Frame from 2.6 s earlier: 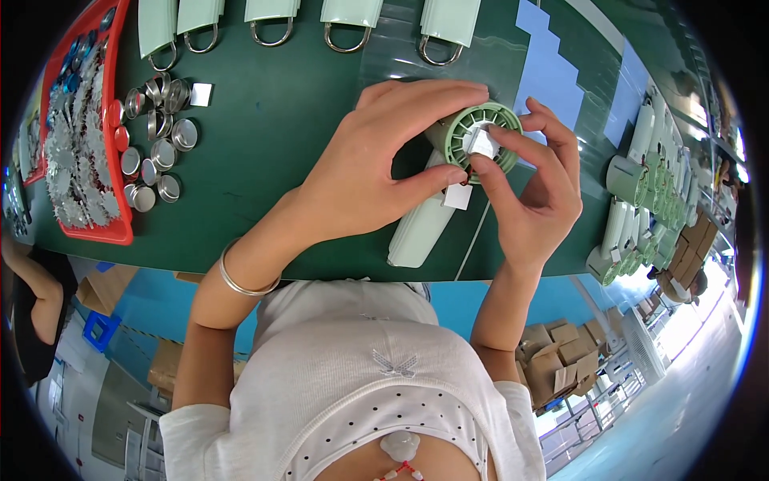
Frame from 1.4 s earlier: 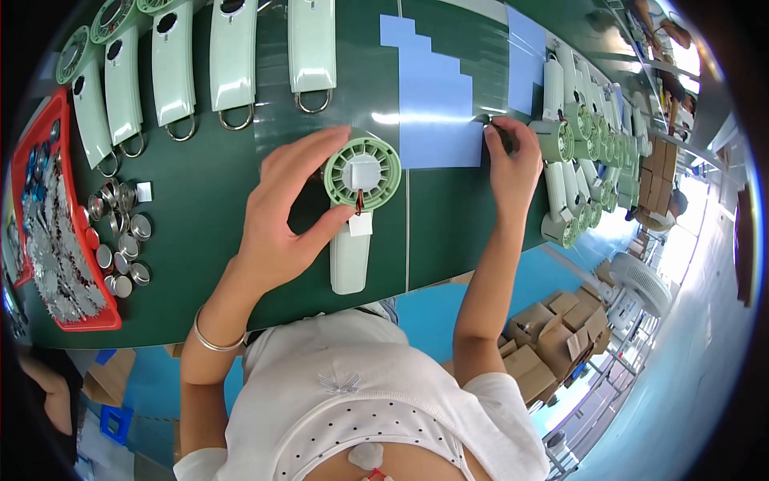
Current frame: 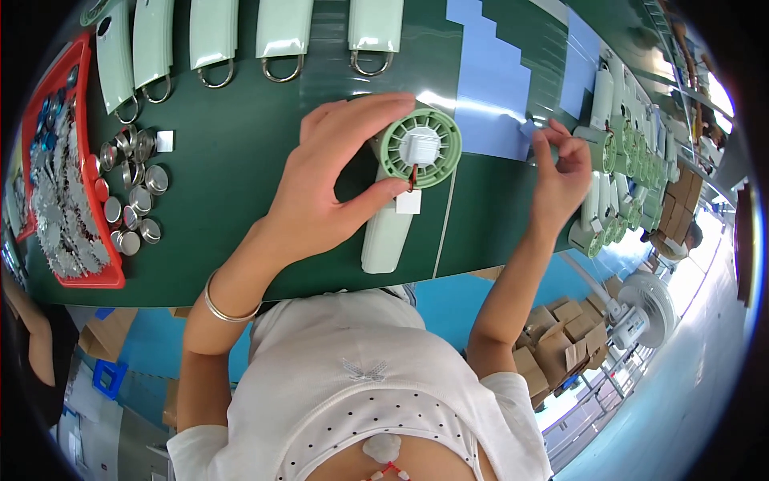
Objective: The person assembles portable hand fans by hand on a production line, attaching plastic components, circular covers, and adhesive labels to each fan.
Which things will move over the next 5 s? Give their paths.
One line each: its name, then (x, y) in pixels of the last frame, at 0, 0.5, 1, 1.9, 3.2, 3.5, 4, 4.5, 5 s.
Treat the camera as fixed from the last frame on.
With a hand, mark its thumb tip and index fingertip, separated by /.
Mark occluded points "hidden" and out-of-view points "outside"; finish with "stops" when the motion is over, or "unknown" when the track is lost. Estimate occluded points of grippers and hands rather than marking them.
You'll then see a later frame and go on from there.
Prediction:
blue square adhesive pad: (529, 130) (438, 170) (425, 153) (428, 149) (425, 145) (425, 145) (425, 145) hidden hidden
white square wired chip: (408, 202) (408, 202) (408, 202) (408, 202) (412, 197) (421, 181) (431, 153) (429, 150) (425, 148)
left hand: (391, 183)/(406, 108) (394, 183)/(415, 109) (398, 185)/(416, 109) (399, 186)/(414, 108) (393, 200)/(399, 175) (410, 191)/(413, 160) (413, 186)/(425, 109) stops
right hand: (535, 135)/(555, 153) (448, 174)/(503, 180) (436, 158)/(485, 172) (436, 159)/(460, 147) (428, 203)/(425, 189) (431, 189)/(436, 174) (435, 170)/(441, 135) stops

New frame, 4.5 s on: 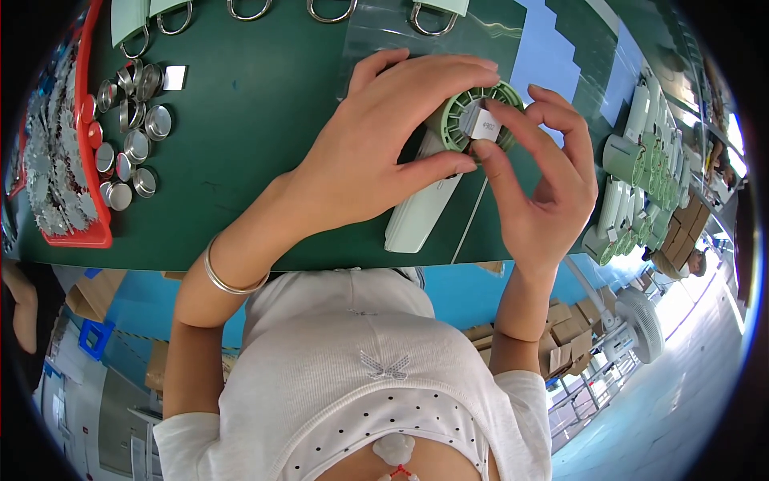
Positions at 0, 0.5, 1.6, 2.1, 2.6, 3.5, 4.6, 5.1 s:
blue square adhesive pad: hidden hidden hidden hidden hidden hidden (514, 167) (473, 135)
left hand: (456, 164)/(488, 83) (455, 161)/(488, 82) (452, 152)/(476, 81) (453, 162)/(473, 73) (439, 168)/(451, 77) (444, 167)/(455, 74) (444, 165)/(469, 83) (449, 170)/(477, 84)
right hand: (481, 147)/(494, 109) (481, 145)/(495, 108) (475, 131)/(504, 145) (489, 146)/(496, 112) (572, 137)/(583, 128) (561, 133)/(568, 133) (527, 170)/(576, 193) (489, 138)/(536, 161)

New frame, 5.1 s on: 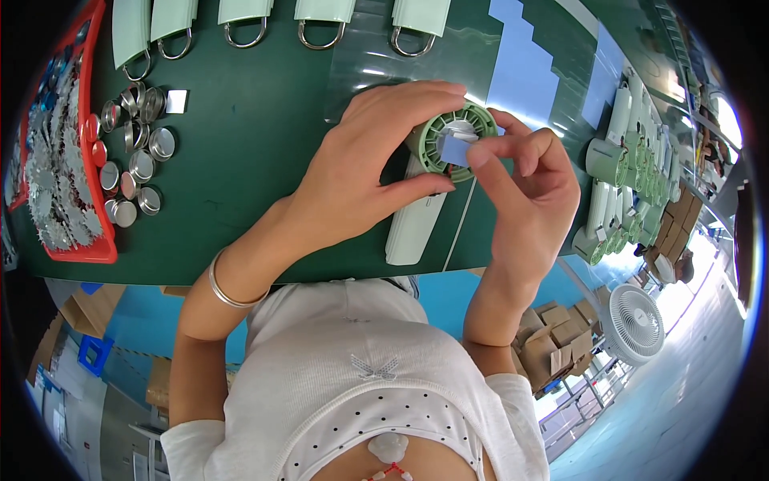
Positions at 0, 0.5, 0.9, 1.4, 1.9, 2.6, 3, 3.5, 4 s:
right hand: (471, 153)/(516, 171) (479, 149)/(521, 171) (477, 163)/(526, 188) (475, 152)/(517, 179) (479, 151)/(520, 177) (472, 153)/(492, 160) (479, 157)/(509, 144) (468, 186)/(508, 161) (435, 205)/(489, 179)

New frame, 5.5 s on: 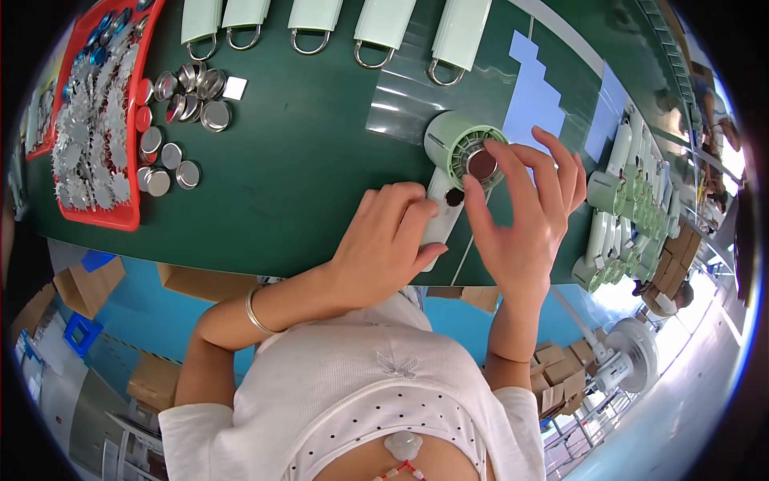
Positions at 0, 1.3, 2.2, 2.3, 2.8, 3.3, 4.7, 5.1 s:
mint green hand fan: (453, 190) (450, 200) (453, 202) (452, 201) (450, 195) hidden (450, 205) (449, 206)
left hand: (434, 252)/(436, 209) (457, 186)/(502, 94) (463, 198)/(495, 125) (464, 198)/(495, 125) (470, 198)/(501, 128) unknown
right hand: (481, 179)/(493, 148) (420, 215)/(504, 188) (475, 187)/(489, 154) stops

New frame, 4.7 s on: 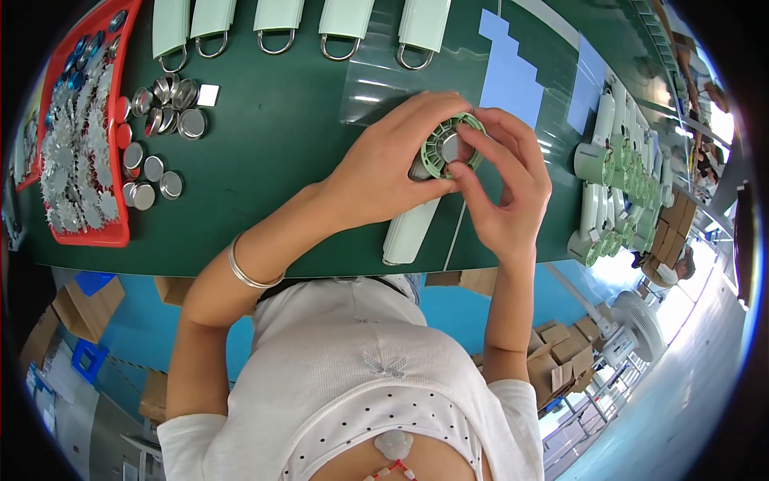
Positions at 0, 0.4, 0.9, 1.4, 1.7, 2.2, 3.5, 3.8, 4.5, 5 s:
mint green hand fan: (430, 188) (429, 189) (432, 175) (525, 25) outside (483, 6) stops
mint green hand fan: (591, 186) (591, 186) (591, 186) (591, 186) (591, 186) (596, 195) (406, 157) stops
round silver metal cap: (455, 148) (455, 148) outside stops
toothed silver disc: hidden hidden hidden hidden hidden hidden hidden hidden (69, 156) (355, 168)
left hand: (451, 181)/(470, 106) (452, 180)/(470, 106) (447, 175)/(457, 87) (416, 165)/(418, 108) (407, 168)/(407, 128) (389, 160)/(396, 129) (115, 163)/(99, 153) (109, 165)/(98, 164) (64, 163)/(62, 152) (332, 152)/(337, 99)
right hand: (455, 167)/(462, 129) (458, 166)/(462, 130) (418, 212)/(482, 147) (480, 54)/(530, 36) (452, 19)/(503, 7) (584, 191)/(613, 194) (471, 144)/(408, 105) (485, 170)/(475, 115) (472, 163)/(469, 121) (391, 192)/(404, 143)

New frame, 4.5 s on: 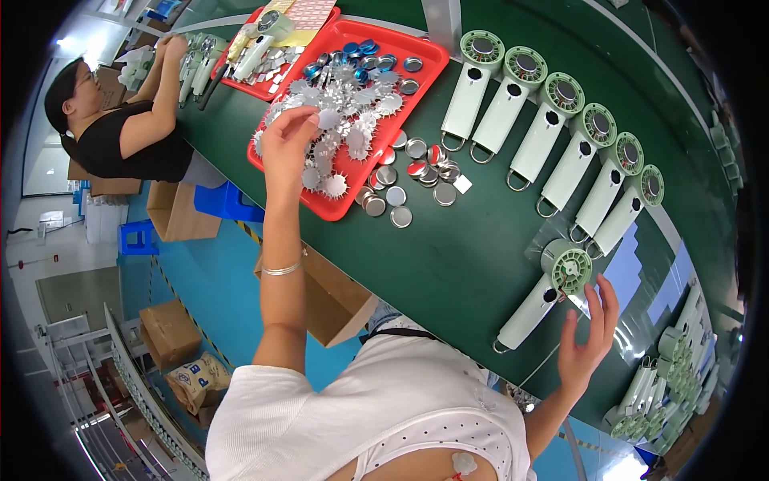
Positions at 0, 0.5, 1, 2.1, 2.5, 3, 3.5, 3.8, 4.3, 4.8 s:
mint green hand fan: (546, 293) (546, 293) (546, 293) (544, 295) (543, 296) (544, 293) (537, 293) (538, 295) (534, 296) (558, 313)
toothed silver disc: (327, 119) (526, 282) (554, 310) (567, 272) (566, 270) (564, 269) (554, 270) stops
left hand: (318, 118)/(319, 110) (520, 267)/(535, 240) (539, 304)/(546, 290) (553, 275)/(575, 245) (553, 272)/(578, 244) (550, 272)/(578, 244) (533, 292)/(569, 234) (536, 296)/(570, 237) (537, 295)/(565, 239) (560, 308)/(591, 257)
right hand: (576, 314)/(588, 286) (533, 306)/(556, 282) (556, 320)/(570, 309) (578, 276)/(581, 280) (575, 277)/(583, 272) (596, 292)/(601, 278) (636, 291)/(640, 287) (636, 289)/(640, 286) (637, 284)/(641, 279) (647, 298)/(647, 297)

